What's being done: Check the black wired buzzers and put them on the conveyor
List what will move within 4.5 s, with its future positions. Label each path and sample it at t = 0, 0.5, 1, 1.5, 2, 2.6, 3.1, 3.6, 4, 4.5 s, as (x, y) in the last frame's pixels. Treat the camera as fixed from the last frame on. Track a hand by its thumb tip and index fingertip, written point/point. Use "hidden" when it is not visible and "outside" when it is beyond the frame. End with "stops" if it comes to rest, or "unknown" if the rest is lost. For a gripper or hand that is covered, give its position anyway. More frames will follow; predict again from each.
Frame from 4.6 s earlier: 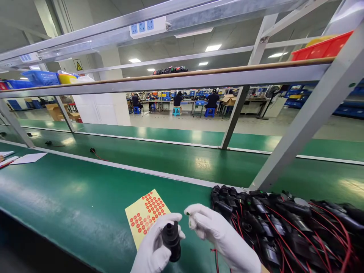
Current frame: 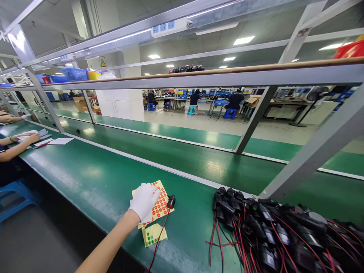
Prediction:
black wired buzzer: (171, 202) (172, 200) (125, 212) (133, 236) (136, 233) (130, 227) (181, 218) (204, 232) (206, 239) (206, 241)
small sheet of green stickers: (154, 234) (154, 234) (154, 234) (143, 227) (153, 227) (155, 225) (164, 220) (180, 212) stops
round green sticker: hidden hidden hidden hidden hidden (151, 237) (201, 222) (218, 228) hidden hidden
left hand: (160, 193)/(156, 193) (175, 202)/(170, 201) (126, 209)/(137, 215) (131, 225)/(142, 226) (136, 222)/(145, 225) (132, 221)/(136, 223) (190, 229)/(185, 211) (211, 241)/(214, 234) (213, 250)/(215, 240) (214, 255)/(219, 237)

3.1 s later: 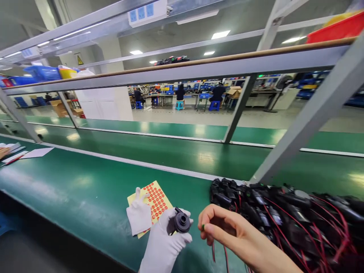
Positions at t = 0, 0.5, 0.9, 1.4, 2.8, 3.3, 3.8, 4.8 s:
black wired buzzer: (181, 221) (210, 233) (215, 237) (216, 240) (225, 249) (234, 251) (245, 254) (204, 151)
small sheet of green stickers: (166, 233) (181, 227) (181, 227) (181, 227) (181, 227) (181, 227) (181, 227) hidden
round green sticker: (203, 227) (221, 230) hidden hidden hidden (229, 255) (242, 261) hidden
left hand: (192, 234)/(184, 213) (217, 247)/(217, 234) (219, 256)/(219, 240) (221, 261)/(223, 237) (238, 270)/(243, 262) (254, 266)/(258, 263) (249, 262)/(250, 255) (195, 149)/(198, 153)
right hand: (201, 223)/(202, 232) (223, 224)/(226, 234) (231, 240)/(231, 246) (234, 245)/(232, 256) (239, 260)/(231, 262) (252, 249)/(250, 254) (250, 260)/(247, 262) outside/(334, 219)

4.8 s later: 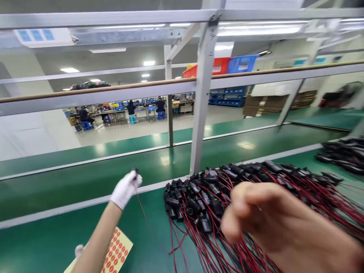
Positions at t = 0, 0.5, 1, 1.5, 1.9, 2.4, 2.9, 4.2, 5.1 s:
black wired buzzer: (135, 174) (121, 172) (106, 170) stops
black wired buzzer: hidden hidden hidden hidden hidden (199, 212) (199, 212) (155, 208) (154, 192)

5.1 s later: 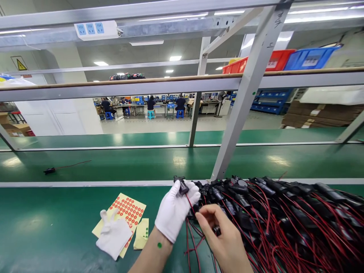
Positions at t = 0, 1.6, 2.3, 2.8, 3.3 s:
black wired buzzer: (181, 187) (218, 211) (153, 174) (129, 161) (129, 161)
black wired buzzer: hidden hidden (217, 211) (220, 206) (209, 210)
left hand: (181, 180)/(186, 181) (218, 226)/(211, 193) unknown
right hand: (195, 215)/(197, 219) (218, 223)/(217, 208) (231, 213)/(229, 216) (216, 206)/(216, 201) (210, 225)/(209, 203)

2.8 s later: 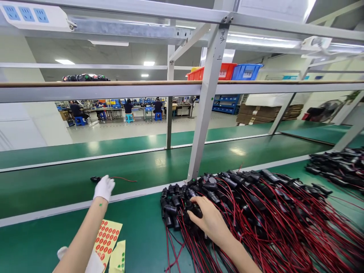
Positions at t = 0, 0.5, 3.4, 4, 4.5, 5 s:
black wired buzzer: (195, 210) (178, 228) (104, 176) (21, 181) stops
black wired buzzer: hidden hidden (171, 209) (182, 224) (178, 231) (181, 229)
left hand: (122, 169)/(125, 168) (176, 215)/(191, 219) (121, 164)/(121, 164) (187, 239)/(177, 208) (173, 220)/(180, 228) (188, 241)/(176, 202)
right hand: (192, 209)/(191, 205) (184, 239)/(182, 214) (175, 210)/(172, 207) (189, 236)/(192, 227) (186, 245)/(186, 239) (190, 243)/(189, 228)

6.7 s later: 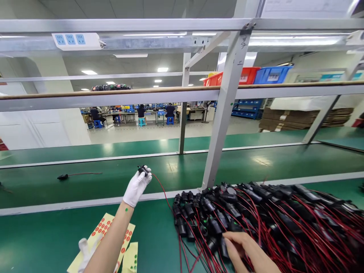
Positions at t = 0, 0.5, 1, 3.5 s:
black wired buzzer: (143, 171) (163, 185) (183, 205) (81, 195)
left hand: (149, 171)/(148, 167) (166, 189)/(167, 174) (183, 208)/(191, 206) (200, 248)/(202, 224)

